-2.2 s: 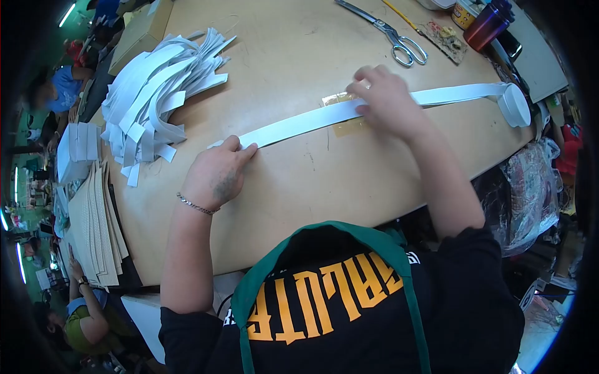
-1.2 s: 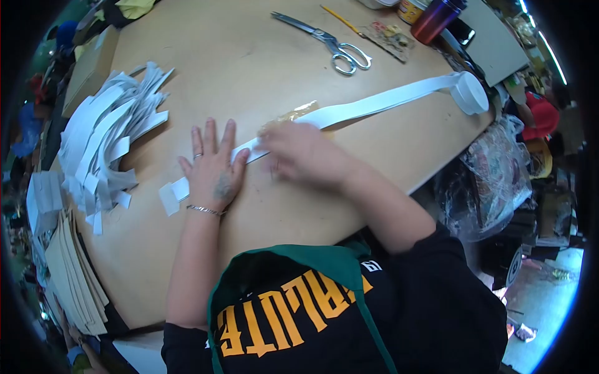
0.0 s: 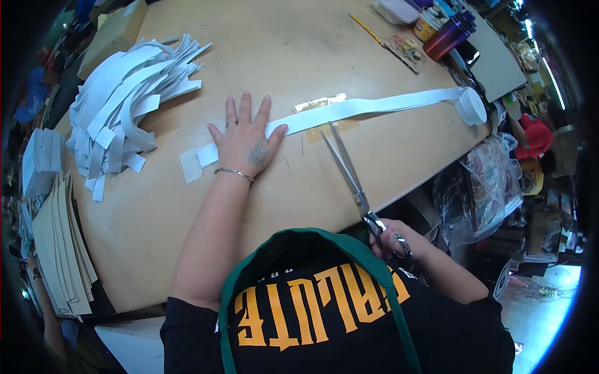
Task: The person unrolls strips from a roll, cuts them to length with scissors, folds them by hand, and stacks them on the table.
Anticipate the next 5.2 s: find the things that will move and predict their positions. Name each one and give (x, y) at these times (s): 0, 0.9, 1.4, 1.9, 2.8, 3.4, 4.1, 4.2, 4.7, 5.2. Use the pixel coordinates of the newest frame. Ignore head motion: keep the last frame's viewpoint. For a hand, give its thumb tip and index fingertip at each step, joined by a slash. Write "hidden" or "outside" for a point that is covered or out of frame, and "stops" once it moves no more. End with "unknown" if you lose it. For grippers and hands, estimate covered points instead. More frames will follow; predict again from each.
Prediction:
large metal scissors: (363, 204) (349, 187) (342, 169) (345, 169) (361, 45) stops
short white elastic strip: hidden hidden hidden hidden (273, 134) (273, 134) (273, 134) (273, 134) (253, 135) (150, 56)
right hand: (377, 233)/(374, 242) (354, 196)/(355, 226) (347, 183)/(353, 216) (336, 196)/(354, 218) (367, 63)/(374, 59) (328, 122)/(328, 102) (308, 128)/(300, 112) (309, 128)/(302, 113) (302, 128)/(296, 104) (338, 116)/(338, 110)

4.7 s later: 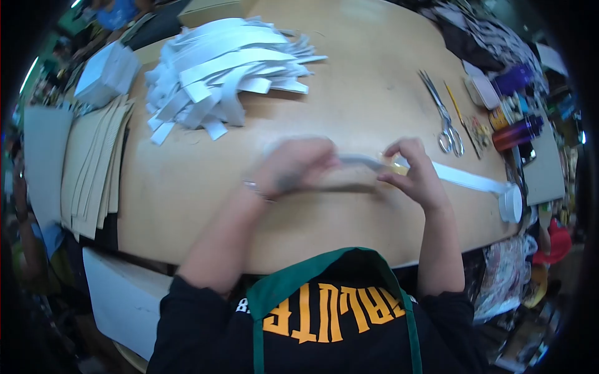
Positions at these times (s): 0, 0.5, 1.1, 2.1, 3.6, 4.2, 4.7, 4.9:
roll of white elastic band: (510, 203) (510, 203) (506, 206) (514, 205) (508, 208) (506, 206) (475, 197) (506, 203)
short white elastic strip: (342, 161) (282, 42) hidden hidden hidden hidden hidden hidden
left hand: (331, 164)/(324, 161) (310, 70)/(311, 42) (324, 191)/(322, 191) (247, 188)/(239, 193) (261, 191)/(254, 187) (290, 182)/(295, 179) (422, 226)/(421, 227) (354, 184)/(355, 192)
right hand: (385, 175)/(390, 154) (410, 174)/(412, 169) (440, 200)/(453, 177) (458, 185)/(471, 162) (278, 196)/(280, 187) (309, 180)/(311, 181) (453, 227)/(463, 220) (357, 179)/(360, 165)

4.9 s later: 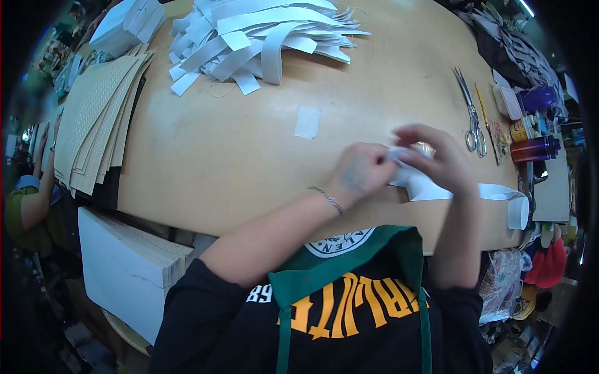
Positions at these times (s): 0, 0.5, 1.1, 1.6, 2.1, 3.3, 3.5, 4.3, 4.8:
roll of white elastic band: (518, 212) (515, 205) (509, 201) (508, 199) (507, 197) (524, 211) (523, 210) stops
left hand: (394, 161)/(392, 170) (340, 135)/(332, 138) (318, 135)/(309, 124) (317, 134)/(308, 125) (316, 135)/(308, 127) (313, 135)/(326, 130) (313, 134)/(326, 130) (415, 147)/(418, 123) (410, 142)/(409, 116)
right hand: (400, 156)/(403, 143) (346, 128)/(347, 123) (342, 125)/(343, 123) (337, 121)/(339, 121) (337, 121)/(338, 120) (442, 162)/(439, 148) (438, 157)/(434, 146) (437, 159)/(433, 147) (439, 153)/(436, 143)

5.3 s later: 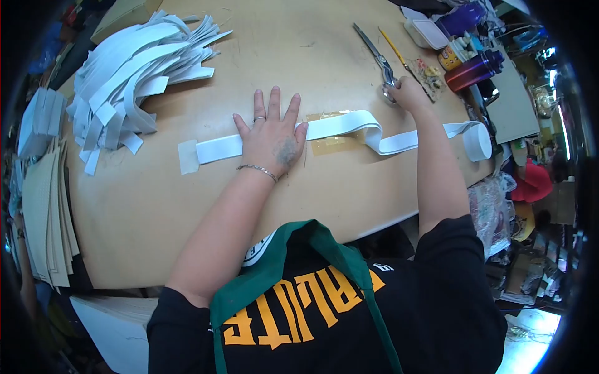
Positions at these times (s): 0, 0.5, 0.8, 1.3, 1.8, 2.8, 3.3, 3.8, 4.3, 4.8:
large metal scissors: (384, 67) (379, 218) (350, 219) (343, 199) (339, 189) (446, 98) (387, 69) stops
short white elastic strip: hidden hidden hidden hidden hidden (234, 146) (234, 146) (234, 146) (225, 152) (120, 17)
right hand: (385, 92)/(398, 89) (386, 238)/(374, 248) (354, 249)/(354, 260) (346, 216)/(344, 240) (338, 210)/(341, 236) (426, 101)/(440, 121) (372, 94)/(376, 79) (321, 139)/(319, 122) (314, 138)/(319, 127) (335, 160)/(348, 125)

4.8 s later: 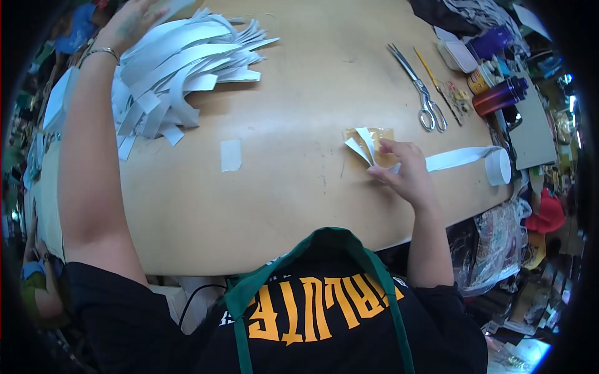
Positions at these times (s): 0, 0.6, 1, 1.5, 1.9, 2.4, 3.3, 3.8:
roll of white elastic band: (498, 166) (497, 165) (490, 164) (504, 166) (501, 178) (488, 180) stops
left hand: (169, 8)/outside (333, 182)/(325, 177) (198, 188)/(195, 187) (226, 194)/(225, 193) (238, 183)/(232, 180) (244, 163)/(236, 147) (243, 162)/(245, 152) unknown
right hand: (370, 174)/(384, 143) (354, 182)/(355, 177) (433, 146)/(447, 118) (487, 161)/(495, 146) (365, 158)/(365, 114) (265, 173)/(273, 173) (263, 165)/(277, 170) (267, 165)/(279, 169)

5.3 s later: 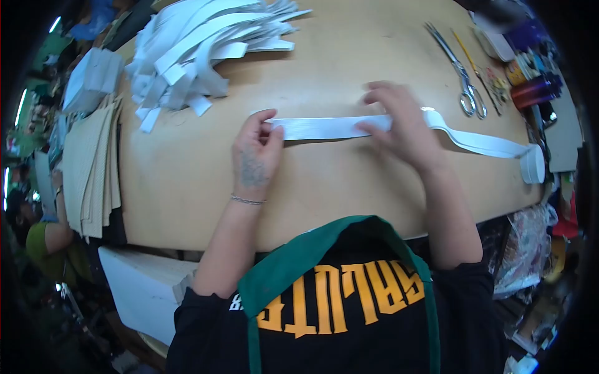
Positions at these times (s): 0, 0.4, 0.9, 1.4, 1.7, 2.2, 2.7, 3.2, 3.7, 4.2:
roll of white elastic band: (532, 164) (522, 164) (483, 166) (459, 165) (452, 162) (447, 161) (453, 158) (455, 157) (480, 160) (519, 160)
left hand: (278, 127)/(273, 112) (279, 127)/(270, 114) (261, 140)/(260, 135) (263, 142)/(263, 136) (263, 143)/(263, 137) (263, 141)/(264, 135) (265, 143)/(265, 138) (266, 142)/(265, 137) (268, 132)/(262, 127) (274, 121)/(266, 114)
right hand: (364, 124)/(368, 102) (289, 145)/(290, 131) (289, 137)/(286, 128) (287, 131)/(279, 124) (288, 131)/(281, 125) (288, 131)/(280, 124) (291, 130)/(281, 123) (289, 130)/(280, 124) (288, 132)/(283, 127) (287, 133)/(290, 128)

